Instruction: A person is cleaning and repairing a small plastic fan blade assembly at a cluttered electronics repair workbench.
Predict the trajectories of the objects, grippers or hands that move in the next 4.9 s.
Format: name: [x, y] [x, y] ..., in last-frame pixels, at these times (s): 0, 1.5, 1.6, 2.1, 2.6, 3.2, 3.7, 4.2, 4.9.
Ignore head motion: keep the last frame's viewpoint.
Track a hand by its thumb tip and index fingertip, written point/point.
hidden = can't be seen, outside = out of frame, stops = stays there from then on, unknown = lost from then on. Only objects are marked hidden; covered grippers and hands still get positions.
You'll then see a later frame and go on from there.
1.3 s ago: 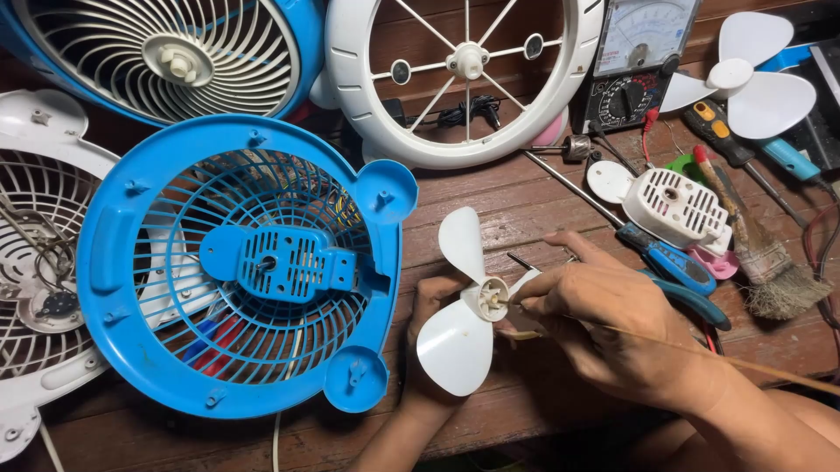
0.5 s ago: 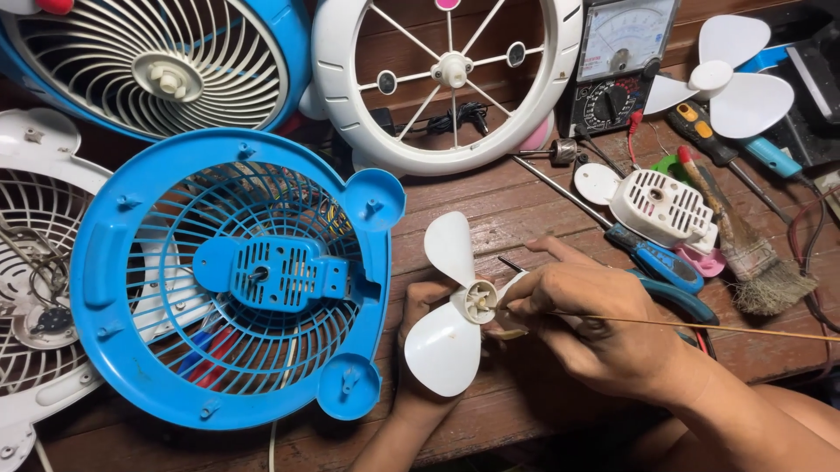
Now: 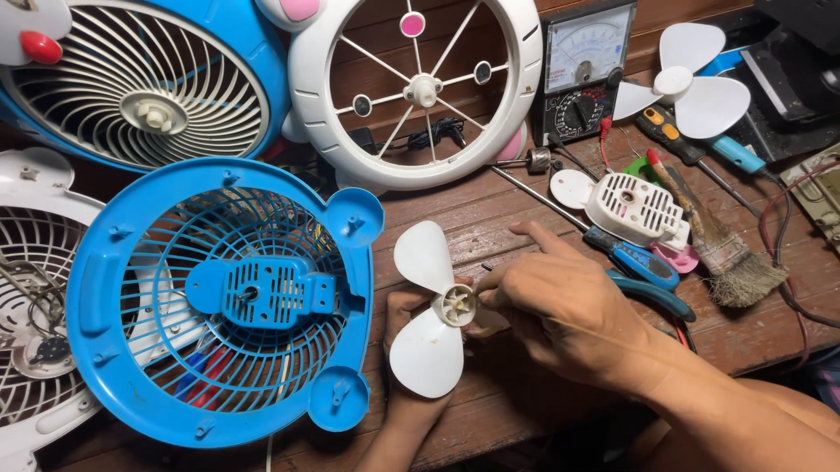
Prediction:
long thin wooden stick: [643, 354] [618, 285] [616, 271] [600, 305] [615, 300] [623, 313] [616, 285] [617, 298] [616, 284]
right hand: [486, 305]/[502, 315] [487, 293]/[487, 295] [490, 290]/[485, 295] [478, 305]/[492, 305] [496, 296]/[493, 306] [497, 287]/[499, 300] [495, 294]/[502, 302] stops

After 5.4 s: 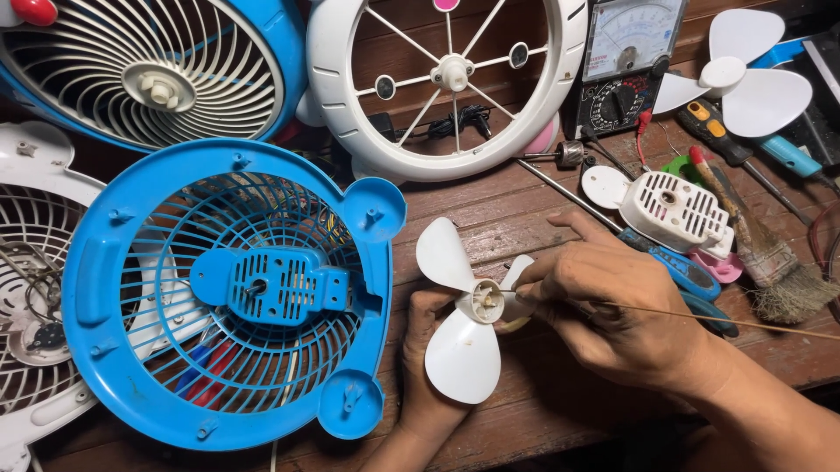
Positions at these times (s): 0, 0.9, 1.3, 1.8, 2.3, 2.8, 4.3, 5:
long thin wooden stick: [669, 313] [664, 303] [658, 292] [643, 294] [646, 298] [663, 297] [671, 330] [669, 310]
right hand: [527, 304]/[544, 308] [523, 300]/[563, 305] [535, 308]/[565, 319] [535, 304]/[552, 305] [533, 313]/[550, 307] [532, 311]/[557, 313] [515, 314]/[533, 307] [528, 308]/[530, 313]

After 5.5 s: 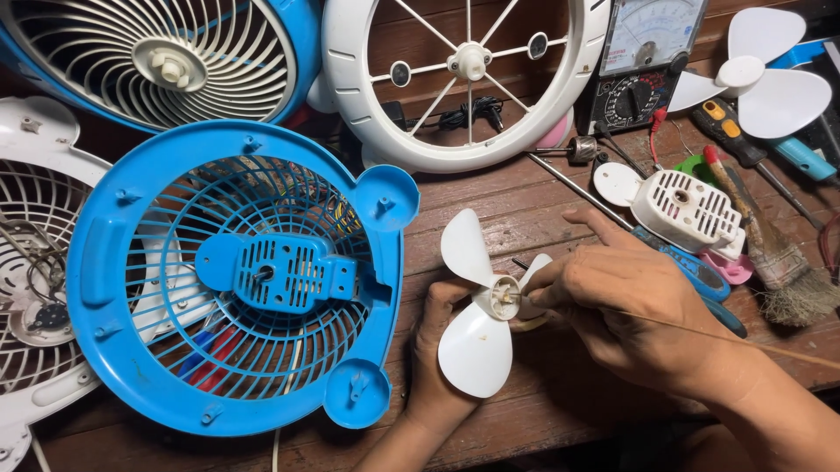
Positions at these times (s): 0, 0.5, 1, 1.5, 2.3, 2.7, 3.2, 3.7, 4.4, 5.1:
long thin wooden stick: [682, 328] [677, 328] [683, 310] [680, 293] [673, 302] [661, 327] [669, 302] [667, 295] [669, 297] [675, 274]
right hand: [546, 306]/[542, 313] [544, 303]/[568, 313] [543, 302]/[553, 307] [561, 302]/[570, 308] [552, 305]/[560, 291] [548, 300]/[563, 314] [549, 305]/[582, 313] [558, 310]/[579, 316] [555, 311]/[581, 319] [573, 289]/[581, 289]

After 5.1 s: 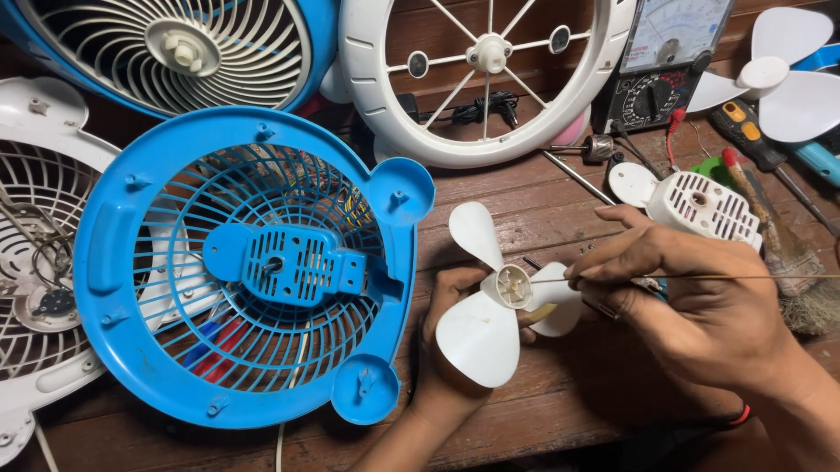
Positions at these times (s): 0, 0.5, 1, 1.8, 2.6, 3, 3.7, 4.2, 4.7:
long thin wooden stick: [702, 277] [715, 289] [702, 322] [674, 349] [675, 359] [678, 352] [677, 351] [679, 340] [676, 348]
left hand: [536, 331]/[488, 280] [518, 313]/[507, 267] [518, 319]/[509, 251] [500, 299]/[500, 262] stops
right hand: [593, 290]/[602, 290] [593, 294]/[599, 302] [564, 308]/[574, 310] [553, 328]/[576, 328] [540, 332]/[575, 337] [557, 317]/[589, 329] [557, 309]/[587, 323] [560, 302]/[593, 317] [551, 307]/[583, 319]

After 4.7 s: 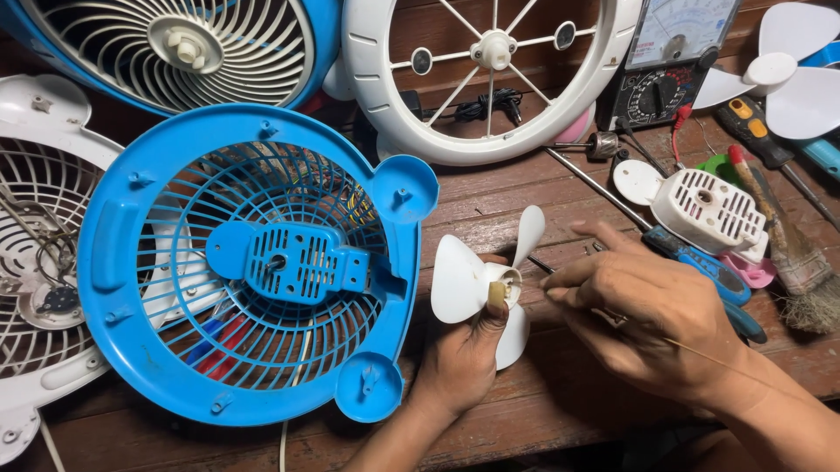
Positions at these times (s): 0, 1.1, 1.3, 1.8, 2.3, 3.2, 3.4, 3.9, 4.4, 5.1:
long thin wooden stick: [682, 346] [643, 387] [662, 367] [651, 384] [677, 387] [675, 368] [672, 380] [675, 371] [682, 370] [671, 370]
right hand: [556, 305]/[588, 317] [533, 316]/[548, 320] [542, 318]/[557, 325] [542, 308]/[557, 320] [568, 305]/[574, 320] [552, 313]/[574, 322] [549, 310]/[568, 324] [549, 311]/[575, 325] [552, 319]/[569, 331] [542, 314]/[581, 327]

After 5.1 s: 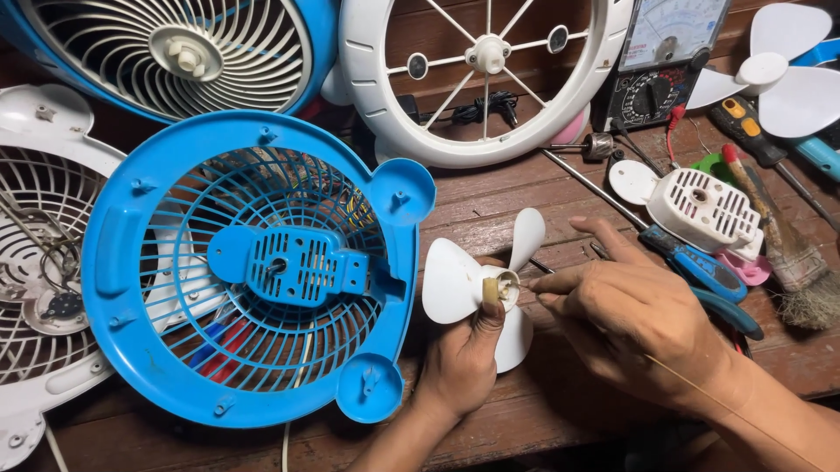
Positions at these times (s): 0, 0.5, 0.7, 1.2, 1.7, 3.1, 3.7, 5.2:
long thin wooden stick: [663, 366] [661, 368] [649, 380] [640, 388] [680, 350] [678, 354] [675, 350] [680, 356]
right hand: [536, 312]/[575, 325] [544, 314]/[572, 327] [540, 318]/[564, 330] [545, 315]/[557, 327] [553, 322]/[562, 330] [545, 329]/[566, 329] [550, 327]/[567, 332] [564, 315]/[592, 330]

